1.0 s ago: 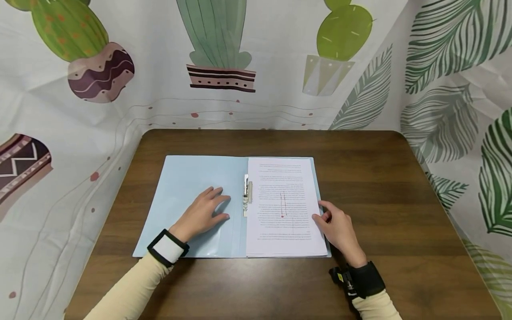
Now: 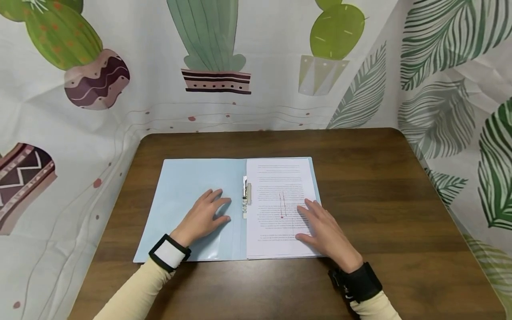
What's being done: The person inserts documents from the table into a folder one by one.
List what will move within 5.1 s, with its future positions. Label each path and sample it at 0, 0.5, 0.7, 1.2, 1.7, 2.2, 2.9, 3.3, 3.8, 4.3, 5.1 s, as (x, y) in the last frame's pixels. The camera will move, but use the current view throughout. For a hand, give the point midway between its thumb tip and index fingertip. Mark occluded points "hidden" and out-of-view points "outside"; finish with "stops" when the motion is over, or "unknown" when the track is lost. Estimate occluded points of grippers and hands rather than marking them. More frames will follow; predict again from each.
left hand: (226, 209) (235, 194) (239, 181) (245, 177) (244, 178) (241, 191) (241, 204) (243, 197) (243, 199) (243, 200) (238, 198)

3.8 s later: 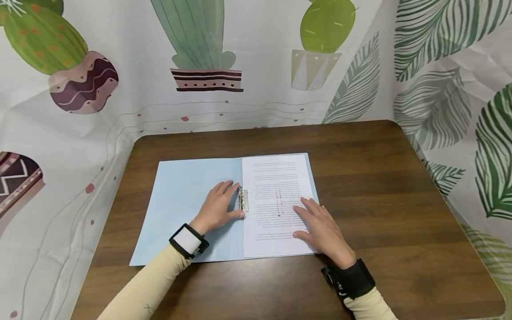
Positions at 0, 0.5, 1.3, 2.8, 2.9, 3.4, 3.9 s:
light blue folder with metal clip: (232, 209) (232, 209) (232, 209) (234, 206) (240, 206) (267, 203) (274, 202)
left hand: (239, 199) (238, 200) (233, 198) (166, 164) (181, 160) (258, 187) (269, 196)

